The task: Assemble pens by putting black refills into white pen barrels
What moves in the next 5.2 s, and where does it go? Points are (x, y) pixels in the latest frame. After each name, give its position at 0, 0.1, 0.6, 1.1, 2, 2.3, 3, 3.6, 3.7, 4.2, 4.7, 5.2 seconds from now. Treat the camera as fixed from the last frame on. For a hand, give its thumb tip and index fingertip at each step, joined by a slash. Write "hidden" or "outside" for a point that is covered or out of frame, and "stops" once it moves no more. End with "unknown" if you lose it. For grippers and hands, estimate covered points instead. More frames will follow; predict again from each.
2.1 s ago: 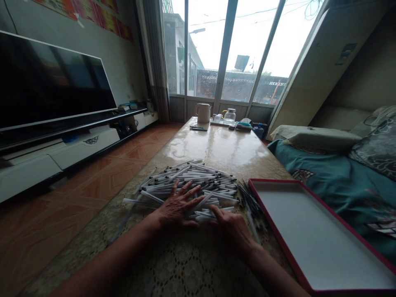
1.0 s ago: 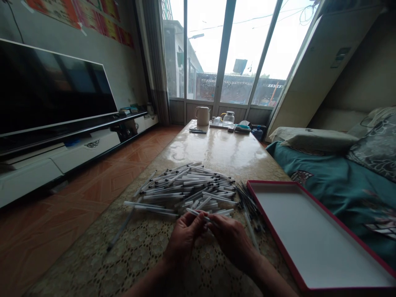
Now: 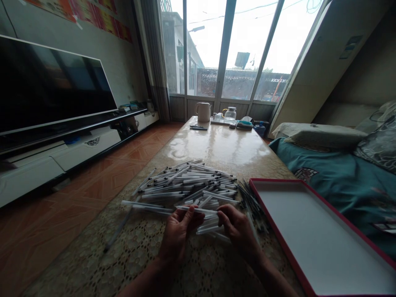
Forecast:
white pen barrel: (198, 210) (199, 211) (200, 211) (201, 212) (200, 211) (182, 203) (204, 252) stops
white pen barrel: hidden hidden hidden hidden hidden hidden hidden (216, 197) (215, 198) (212, 218) (213, 240) (207, 208)
left hand: (197, 207)/(196, 208) (197, 208)/(196, 208) (197, 208)/(197, 208) (199, 209)/(198, 210) (196, 207)/(196, 207) (181, 202)/(179, 200) (194, 211)/(190, 203) (199, 218)/(200, 217) (199, 218)/(200, 217) (201, 221)/(202, 209) (212, 241)/(206, 248) (196, 209)/(193, 216)
right hand: (219, 213)/(218, 218) (221, 212)/(221, 224) (220, 217)/(219, 218) (222, 216)/(219, 222) (221, 217)/(220, 219) (245, 204)/(243, 204) (238, 206)/(235, 205) (233, 196)/(229, 196) (234, 197)/(230, 198) (234, 219)/(229, 221) (220, 247)/(227, 255) (235, 217)/(237, 225)

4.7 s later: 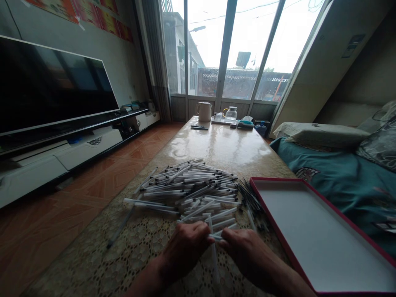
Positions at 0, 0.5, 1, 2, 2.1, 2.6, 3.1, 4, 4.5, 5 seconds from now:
white pen barrel: (213, 237) (208, 206) (207, 224) (202, 213) stops
left hand: (212, 238)/(206, 245) (196, 207)/(194, 214) (213, 227)/(215, 220) (197, 209)/(198, 209) stops
right hand: (221, 244)/(227, 252) (235, 215)/(237, 223) (216, 228)/(213, 214) (223, 221)/(225, 236) (222, 222)/(225, 234) (224, 221)/(223, 227) (225, 220)/(222, 223) (226, 219)/(224, 229) (227, 219)/(224, 226) (225, 220)/(225, 223)

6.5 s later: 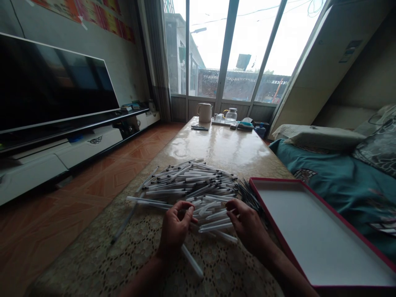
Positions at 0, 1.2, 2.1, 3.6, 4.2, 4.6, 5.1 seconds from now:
white pen barrel: (210, 208) (212, 234) (211, 234) (210, 219) (200, 214) stops
left hand: (197, 208)/(195, 210) (215, 236)/(205, 239) (210, 223)/(196, 241) (211, 226)/(212, 226) (193, 209)/(193, 207) stops
right hand: (230, 212)/(226, 210) (222, 242)/(226, 249) (221, 236)/(226, 245) (219, 229)/(215, 204) (224, 218)/(223, 234) (221, 222)/(223, 236) (224, 219)/(223, 233)

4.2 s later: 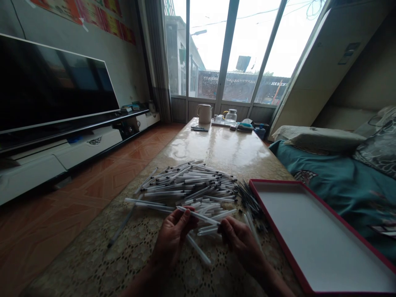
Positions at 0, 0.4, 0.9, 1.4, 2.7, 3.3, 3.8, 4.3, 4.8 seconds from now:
white pen barrel: (199, 216) (199, 217) (200, 216) (201, 216) (202, 216) (202, 215) (185, 209) (200, 235) (201, 244)
left hand: (192, 211)/(192, 209) (193, 212)/(194, 212) (194, 213)/(194, 212) (195, 213)/(195, 212) (196, 214)/(196, 213) (194, 212)/(194, 211) (183, 206)/(181, 204) (197, 224)/(192, 219) (189, 212)/(187, 211)
right hand: (224, 220)/(222, 237) (221, 225)/(223, 239) (224, 222)/(223, 236) (223, 223)/(222, 227) (224, 222)/(222, 229) (224, 223)/(223, 227) (264, 201)/(267, 201) (256, 205)/(258, 201) (232, 207)/(228, 205)

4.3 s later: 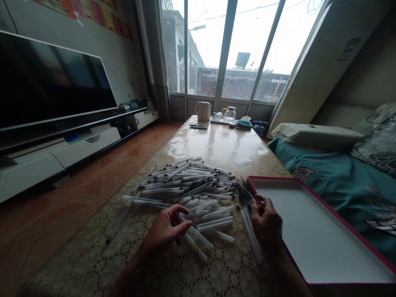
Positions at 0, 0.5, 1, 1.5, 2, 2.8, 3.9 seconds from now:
white pen barrel: (196, 231) (203, 240) stops
white pen barrel: hidden hidden (214, 196) (211, 204) (212, 238) (211, 236) (203, 226)
left hand: (193, 220)/(189, 216) (186, 208)/(184, 208) (184, 207)/(183, 209) (190, 214)/(194, 201) (208, 241)/(206, 241) (209, 228)/(201, 250) (191, 226)/(190, 230)
right hand: (252, 201)/(254, 197) (229, 203)/(225, 201) (229, 196)/(226, 197) (236, 205)/(232, 208) (219, 243)/(224, 252) (218, 237)/(225, 244) (241, 233)/(245, 243)

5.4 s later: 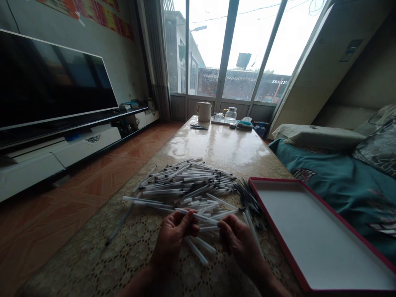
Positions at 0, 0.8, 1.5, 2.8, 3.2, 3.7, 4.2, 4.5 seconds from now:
white pen barrel: (198, 216) (199, 216) (199, 215) (198, 215) (194, 213) (187, 208) (202, 229) (204, 229)
black pen refill: hidden hidden hidden hidden (218, 219) (220, 216) (253, 191) (249, 195)
left hand: (195, 213)/(196, 213) (196, 213)/(197, 213) (196, 213)/(197, 213) (195, 213)/(197, 212) (192, 210)/(193, 211) (184, 207)/(185, 206) (203, 228)/(203, 226) (199, 232)/(201, 222)
right hand: (220, 222)/(222, 233) (224, 220)/(224, 236) (222, 222)/(219, 228) (222, 221)/(218, 226) (223, 221)/(222, 229) (231, 220)/(231, 226) (260, 203)/(263, 199) (254, 207)/(254, 203)

